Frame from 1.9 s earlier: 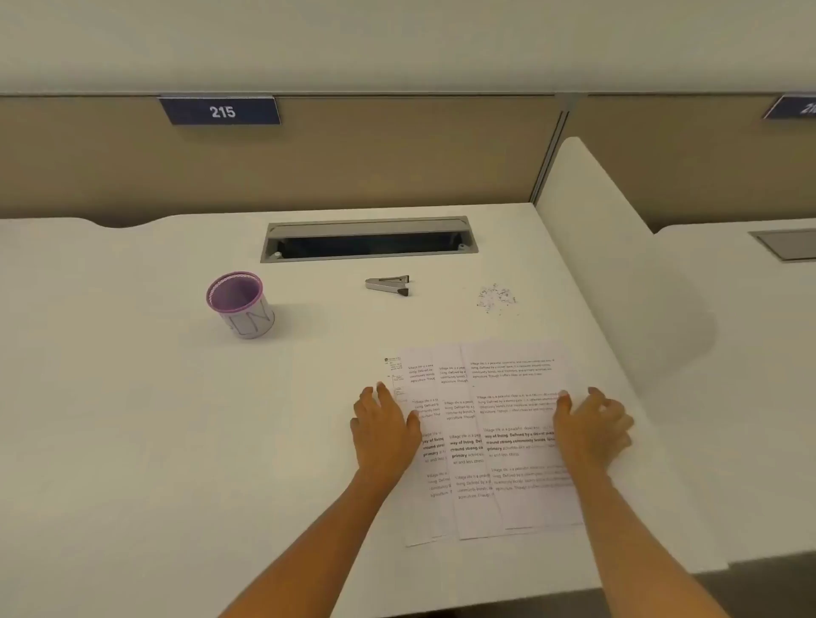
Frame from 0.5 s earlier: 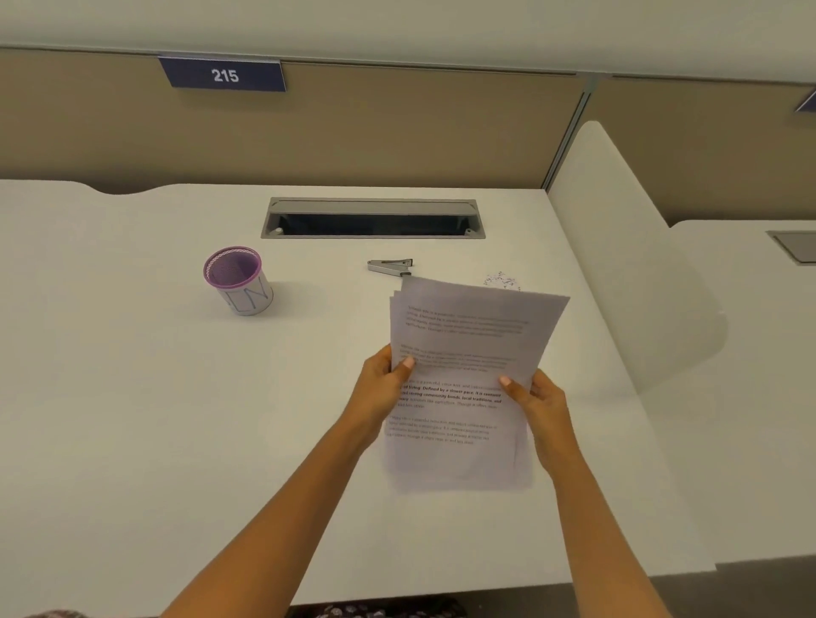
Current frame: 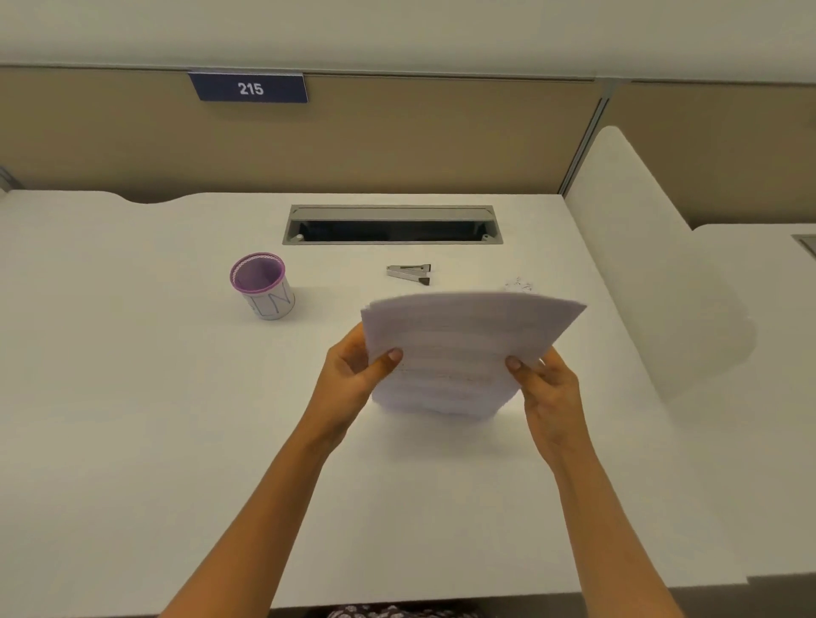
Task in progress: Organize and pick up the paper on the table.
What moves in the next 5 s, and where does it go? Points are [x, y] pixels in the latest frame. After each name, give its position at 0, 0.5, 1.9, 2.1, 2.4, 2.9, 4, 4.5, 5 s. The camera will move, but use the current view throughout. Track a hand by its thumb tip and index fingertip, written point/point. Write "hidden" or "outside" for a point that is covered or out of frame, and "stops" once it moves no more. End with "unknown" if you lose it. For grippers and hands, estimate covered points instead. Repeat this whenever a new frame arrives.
stack of printed paper sheets: [453, 353] [442, 349] [413, 360] [416, 364] [418, 385] [413, 377] [446, 337] [432, 339] [426, 355]
left hand: [399, 347]/[402, 319] [388, 342]/[406, 333] [316, 339]/[322, 317] [320, 358]/[327, 336] [329, 382]/[336, 363] [328, 367]/[339, 359] [347, 353]/[338, 320] [366, 325]/[377, 300] [371, 362]/[377, 333]
right hand: [511, 360]/[513, 330] [494, 362]/[490, 338] [498, 374]/[491, 355] [499, 378]/[492, 362] [487, 402]/[487, 383] [493, 377]/[489, 359] [478, 352]/[477, 341] [472, 344]/[462, 337] [451, 378]/[455, 352]

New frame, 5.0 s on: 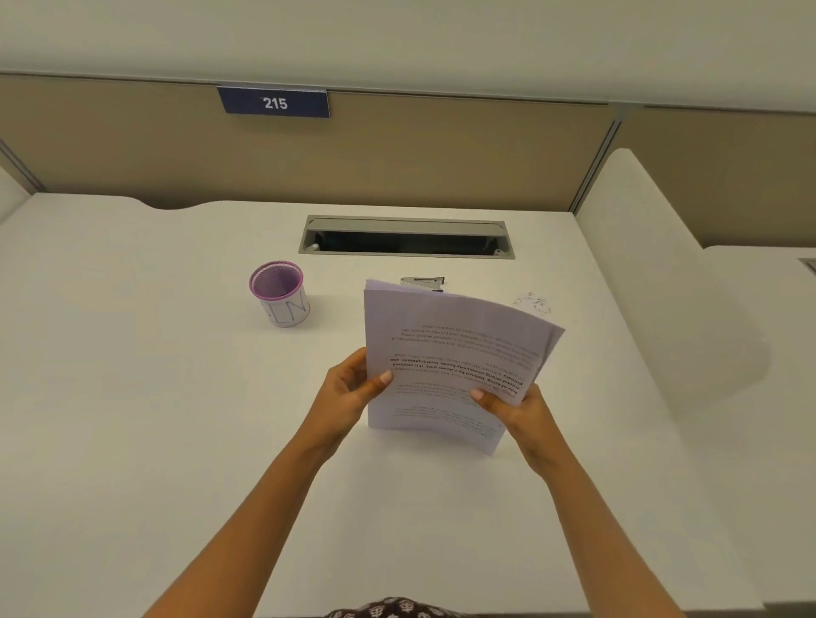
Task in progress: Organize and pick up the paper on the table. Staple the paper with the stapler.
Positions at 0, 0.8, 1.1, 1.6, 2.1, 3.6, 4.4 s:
stack of printed paper sheets: [446, 367] [396, 321] [406, 333] [435, 363] [426, 386] [381, 423] [380, 382]
left hand: [392, 372]/[399, 344] [351, 350]/[356, 332] [367, 376]/[370, 359] [321, 350]/[315, 322] [325, 383]/[334, 374] [339, 352]/[330, 326] [362, 314]/[374, 330]
right hand: [470, 391]/[474, 365] [499, 391]/[489, 371] [477, 377]/[472, 357] [515, 373]/[506, 359] [497, 395]/[490, 388] [444, 381]/[436, 377] [408, 324]/[408, 330]

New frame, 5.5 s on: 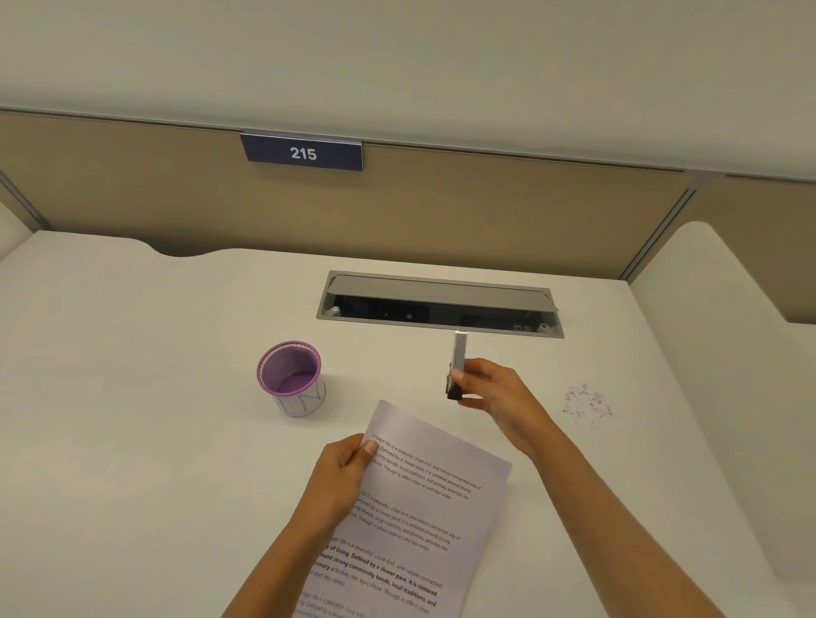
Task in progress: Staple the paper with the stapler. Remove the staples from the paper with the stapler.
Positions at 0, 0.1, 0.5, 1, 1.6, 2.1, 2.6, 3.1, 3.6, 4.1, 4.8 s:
stack of printed paper sheets: [399, 535] [404, 539] [418, 595] outside outside outside outside [395, 595] [395, 598] outside outside
small silver stapler: [456, 366] [465, 367] [489, 434] [531, 510] [534, 539] [503, 493] [483, 402] [459, 403] [475, 433] stops
left hand: [374, 440]/[391, 459] [378, 441]/[393, 462] [405, 467]/[418, 489] [443, 521]/[453, 540] [439, 539]/[450, 562] [425, 522]/[437, 539] [374, 500]/[390, 525] [372, 482]/[388, 506] [384, 485]/[413, 502] outside outside/[468, 570]
right hand: [450, 373]/[451, 368] [460, 374]/[454, 366] [466, 442]/[465, 413] [503, 514]/[496, 477] [505, 528]/[497, 502] [481, 496]/[476, 458] [475, 411]/[489, 391] [467, 415]/[473, 402] [431, 399]/[425, 406] [450, 539]/[431, 542] outside

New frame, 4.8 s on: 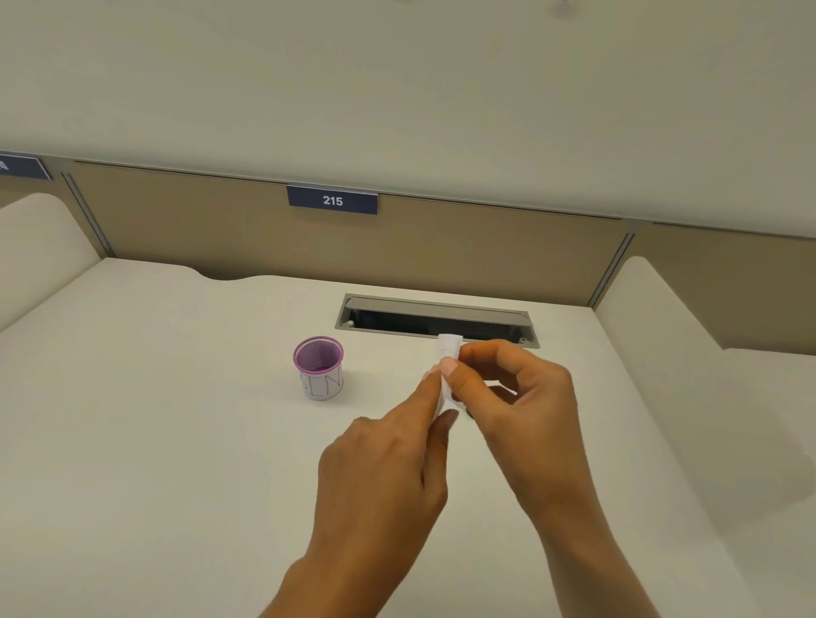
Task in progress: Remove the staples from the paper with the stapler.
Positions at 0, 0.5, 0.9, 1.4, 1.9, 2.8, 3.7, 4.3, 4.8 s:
stack of printed paper sheets: [450, 398] [437, 428] [447, 486] [440, 446] [422, 475] [393, 409] [417, 429] [434, 418] [436, 449]
small silver stapler: [464, 391] [464, 391] [464, 391] [464, 391] [464, 391] [447, 388] [453, 388] [473, 403] [483, 401]
left hand: [469, 432]/[455, 370] [434, 349]/[424, 306] [446, 352]/[441, 351] [429, 369]/[416, 323] [417, 378]/[416, 384] [375, 387]/[377, 378] [452, 372]/[421, 317] [453, 378]/[423, 303] [465, 396]/[448, 332]
right hand: [452, 362]/[454, 350] [474, 356]/[460, 354] [475, 364]/[453, 359] [473, 359]/[458, 352] [466, 338]/[453, 339] [441, 380]/[443, 377] [480, 375]/[447, 344] [491, 383]/[469, 357] [521, 371]/[474, 356]

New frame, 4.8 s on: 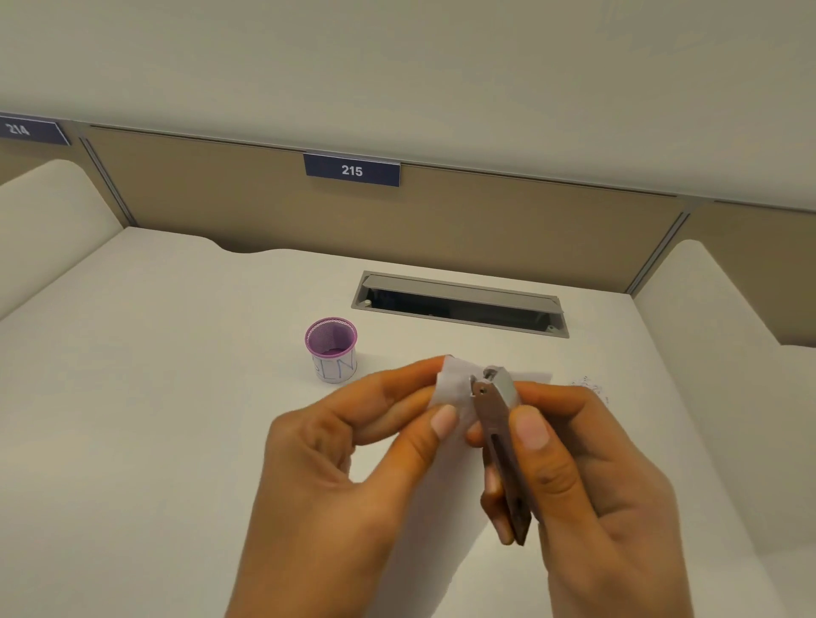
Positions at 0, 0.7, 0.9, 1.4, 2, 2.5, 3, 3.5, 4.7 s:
stack of printed paper sheets: [436, 510] [432, 519] [438, 527] [431, 533] [428, 528] [434, 534] [419, 546] [413, 574] [412, 583]
small silver stapler: [502, 452] [492, 462] [491, 465] [478, 460] [513, 450] [537, 430] [542, 444] [548, 462] [553, 467]
left hand: [479, 441]/[462, 353] [478, 430]/[460, 337] [468, 427]/[449, 336] [467, 425]/[435, 334] [464, 430]/[455, 344] [486, 432]/[481, 335] [478, 438]/[490, 366] [482, 459]/[506, 396] [493, 457]/[512, 391]
right hand: [560, 440]/[493, 390] [520, 442]/[480, 394] [509, 440]/[478, 403] [515, 421]/[454, 395] [549, 436]/[478, 393] [523, 451]/[499, 389] [512, 446]/[488, 408] [522, 461]/[495, 415] [527, 468]/[504, 435]

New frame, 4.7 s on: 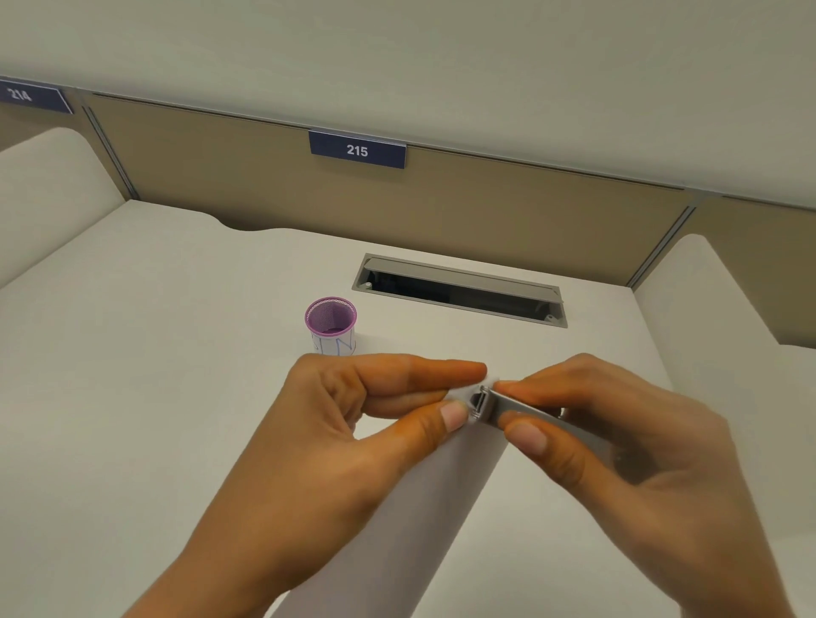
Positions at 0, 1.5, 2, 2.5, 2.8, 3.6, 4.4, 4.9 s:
stack of printed paper sheets: [402, 529] [400, 511] [423, 507] [430, 503] [430, 506] [416, 518] [415, 563] [414, 490]
small silver stapler: [542, 427] [549, 422] [549, 426] [553, 423] [552, 413] [554, 424] [541, 439] [555, 373]
left hand: [484, 417]/[507, 355] [466, 394]/[491, 356] [472, 392]/[500, 370] [464, 407]/[497, 380] [466, 400]/[492, 364] [469, 411]/[503, 384] [465, 434]/[502, 411] [465, 396]/[486, 377]
right hand: [518, 430]/[496, 399] [514, 424]/[506, 398] [516, 425]/[507, 403] [524, 421]/[511, 404] [525, 411]/[514, 393] [524, 426]/[513, 401] [507, 449]/[505, 413] [560, 376]/[550, 366]

